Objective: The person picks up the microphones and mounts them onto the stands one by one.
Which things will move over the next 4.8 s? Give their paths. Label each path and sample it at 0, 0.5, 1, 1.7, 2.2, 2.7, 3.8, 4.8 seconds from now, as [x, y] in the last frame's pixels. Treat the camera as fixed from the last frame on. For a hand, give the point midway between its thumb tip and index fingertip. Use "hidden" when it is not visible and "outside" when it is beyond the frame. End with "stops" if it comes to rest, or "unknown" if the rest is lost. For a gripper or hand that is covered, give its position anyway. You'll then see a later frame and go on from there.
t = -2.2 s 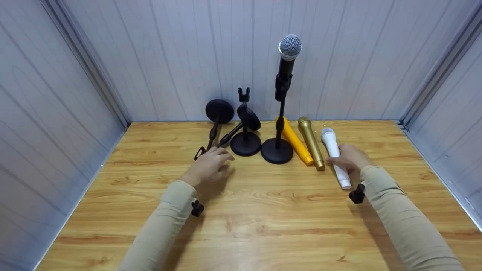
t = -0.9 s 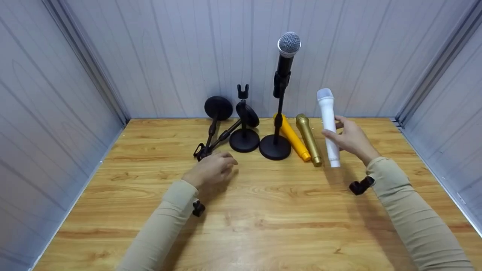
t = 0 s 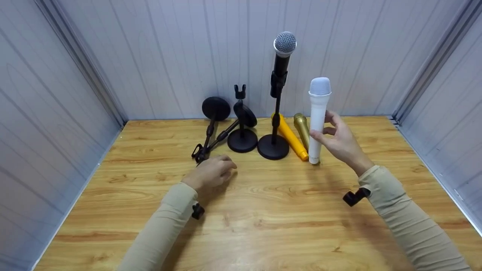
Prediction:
white microphone: [318, 118] [314, 123] [308, 132] [305, 143] [304, 144] stops
black microphone stand with ring clip: [211, 127] [211, 127] [211, 127] [212, 127] [213, 128] [205, 130] [180, 158] [239, 190]
left hand: [232, 169] [226, 155] [202, 129] [208, 133] [210, 134] [205, 129] [184, 152] [238, 181]
right hand: [312, 120] [307, 128] [300, 140] [299, 152] [299, 153] [299, 153] [294, 157] [295, 156]

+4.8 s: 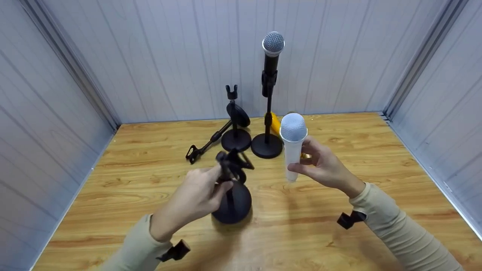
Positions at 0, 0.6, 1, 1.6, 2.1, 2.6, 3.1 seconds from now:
white microphone: [293, 145] [297, 136] [304, 121] [305, 114] [300, 104] [295, 93] [286, 85]
black microphone stand with ring clip: [230, 188] [256, 170] [262, 163] stops
left hand: [230, 179] [257, 163] [264, 153] [265, 161] stops
right hand: [286, 154] [290, 144] [294, 128] [296, 120] [289, 111] [282, 99] [270, 90]

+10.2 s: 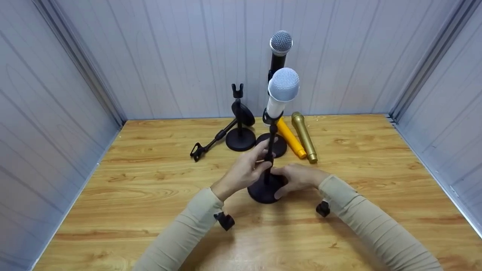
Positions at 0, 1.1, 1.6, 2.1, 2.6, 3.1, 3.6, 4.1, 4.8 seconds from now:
white microphone: [279, 97] [280, 98] [280, 97] [278, 104] [276, 107] stops
left hand: [272, 150] [275, 150] [271, 149] [273, 151] [272, 154] [273, 155] [273, 155] [273, 157] [272, 159]

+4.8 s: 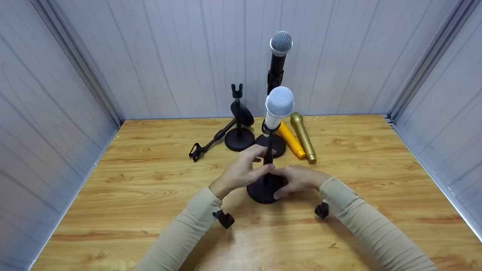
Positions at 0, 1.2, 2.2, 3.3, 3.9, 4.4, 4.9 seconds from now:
white microphone: [276, 111] [276, 111] [276, 111] [276, 111] [275, 110] [268, 109] [235, 104]
black microphone stand with ring clip: [267, 165] [268, 165] [268, 165] [268, 164] [268, 164] [262, 163] [238, 158]
left hand: [272, 160] [272, 160] [272, 160] [263, 174] [263, 186] [258, 184] [236, 179]
right hand: [267, 183] [269, 183] [268, 182] [270, 182] [274, 186] [268, 184] [247, 176]

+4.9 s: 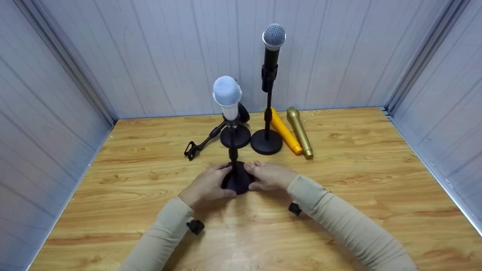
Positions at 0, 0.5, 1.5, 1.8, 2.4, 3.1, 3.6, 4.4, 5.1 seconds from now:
white microphone: [229, 101] [192, 93] [163, 87] stops
black microphone stand with ring clip: [233, 156] [206, 147] [184, 138] stops
left hand: [232, 177] [206, 170] [188, 161] stops
right hand: [243, 174] [219, 167] [198, 158] [200, 158] [214, 148] [296, 120] [299, 127] [299, 139] [298, 140]

